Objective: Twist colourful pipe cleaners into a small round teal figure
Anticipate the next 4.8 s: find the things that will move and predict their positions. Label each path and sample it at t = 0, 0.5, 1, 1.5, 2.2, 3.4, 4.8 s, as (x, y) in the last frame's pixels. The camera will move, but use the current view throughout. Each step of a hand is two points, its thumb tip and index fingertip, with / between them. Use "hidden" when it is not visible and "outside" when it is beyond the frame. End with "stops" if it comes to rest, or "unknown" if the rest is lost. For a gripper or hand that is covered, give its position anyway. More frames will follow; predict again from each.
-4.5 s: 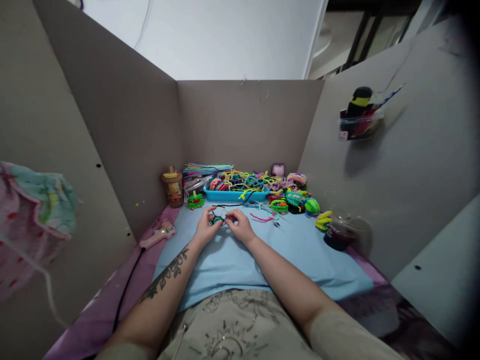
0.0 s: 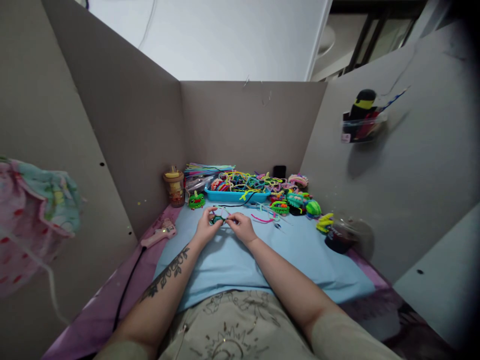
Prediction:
left hand: (222, 221)/(217, 210) (223, 222)/(218, 211) (223, 222)/(219, 212) (222, 223)/(219, 212) (222, 222)/(218, 211) (222, 221)/(223, 218) (221, 224)/(221, 220)

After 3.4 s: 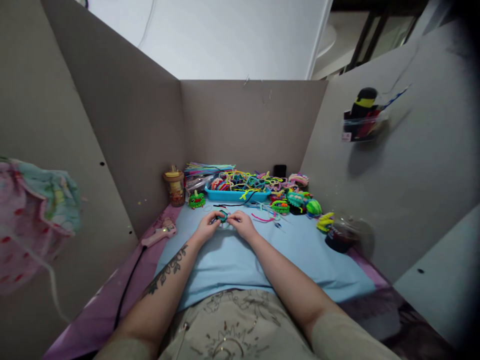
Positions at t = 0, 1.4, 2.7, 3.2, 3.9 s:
small round teal pipe cleaner figure: (223, 216) (220, 218) (220, 219) (220, 218) (213, 212)
lavender pipe cleaner: hidden hidden (228, 223) (227, 218) (222, 209)
left hand: (222, 220)/(223, 218) (221, 224)/(221, 220) (223, 224)/(222, 221) (223, 223)/(222, 220) (217, 216)/(214, 215)

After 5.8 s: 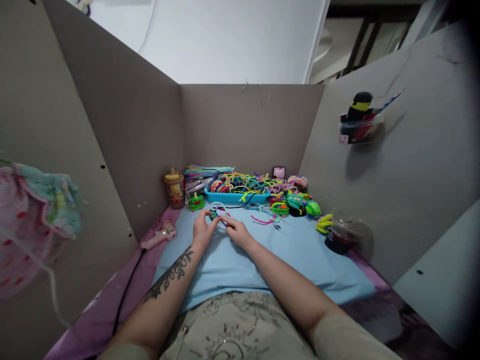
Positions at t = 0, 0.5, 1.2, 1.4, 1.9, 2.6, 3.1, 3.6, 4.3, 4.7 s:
small round teal pipe cleaner figure: (213, 215) (215, 217) (219, 219) (219, 219) (220, 221) (222, 219) (223, 220) stops
lavender pipe cleaner: (221, 213) (226, 222) (225, 215) (226, 212) (221, 216) (225, 208) (229, 210) (230, 211) (230, 210) (235, 208)
left hand: (218, 218)/(212, 215) (220, 221)/(215, 213) (223, 224)/(217, 214) (223, 224)/(218, 214) (224, 226)/(219, 213) (225, 226)/(220, 211) (227, 226)/(224, 212) (226, 226)/(223, 211) (226, 227)/(224, 212) (227, 229)/(229, 214)
right hand: (229, 228)/(219, 219) (232, 221)/(230, 216) (229, 224)/(224, 224) (226, 223)/(227, 226) (227, 225)/(224, 222) (229, 222)/(226, 223) (230, 221)/(229, 225) (233, 219)/(232, 219) stops

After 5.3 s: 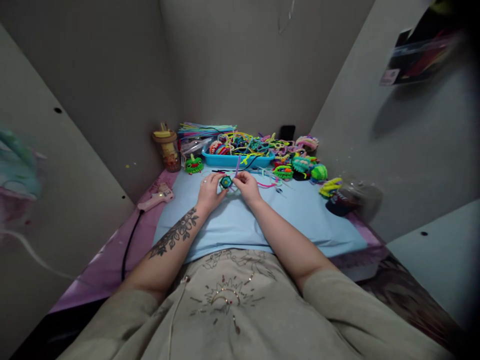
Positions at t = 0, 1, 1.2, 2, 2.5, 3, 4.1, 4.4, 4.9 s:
small round teal pipe cleaner figure: (226, 182) (223, 183) (223, 183) (223, 185) (221, 182) (224, 183) (216, 177) stops
lavender pipe cleaner: (237, 170) (231, 171) (231, 172) (230, 179) (228, 180) (230, 183) (225, 173) stops
left hand: (226, 190)/(224, 176) (225, 190)/(224, 188) (226, 190)/(224, 190) (224, 190)/(223, 192) (223, 188)/(220, 190) (225, 190)/(224, 191) (221, 184)/(216, 187) (222, 183)/(217, 183) (222, 183)/(212, 177)
right hand: (234, 179)/(236, 179) (229, 183)/(231, 184) (229, 184)/(231, 184) (235, 180)/(229, 178) (233, 182)/(226, 181) (234, 185)/(227, 183) (230, 184)/(228, 179) (230, 185)/(223, 180) (230, 189)/(222, 186)

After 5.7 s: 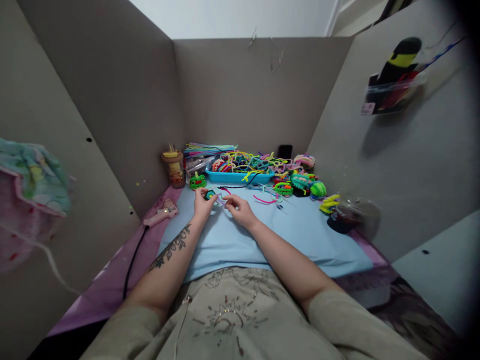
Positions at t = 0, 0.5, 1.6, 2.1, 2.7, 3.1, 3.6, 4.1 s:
small round teal pipe cleaner figure: (210, 195) (221, 198) (223, 201) (223, 201) (223, 200) (224, 199) (226, 204) (227, 198)
lavender pipe cleaner: (221, 201) (229, 200) (230, 192) (231, 193) (230, 194) (231, 194) (232, 199) (234, 196)
left hand: (217, 195)/(207, 191) (225, 200)/(219, 193) (226, 203)/(223, 195) (226, 203)/(223, 195) (227, 202)/(222, 194) (226, 201)/(220, 191) (229, 206)/(224, 192) (228, 204)/(226, 193)
right hand: (228, 204)/(223, 198) (229, 203)/(226, 198) (229, 204)/(229, 202) (229, 205)/(228, 203) (230, 201)/(231, 203) (230, 200)/(230, 201) (231, 198)/(232, 200) (234, 195)/(233, 199)

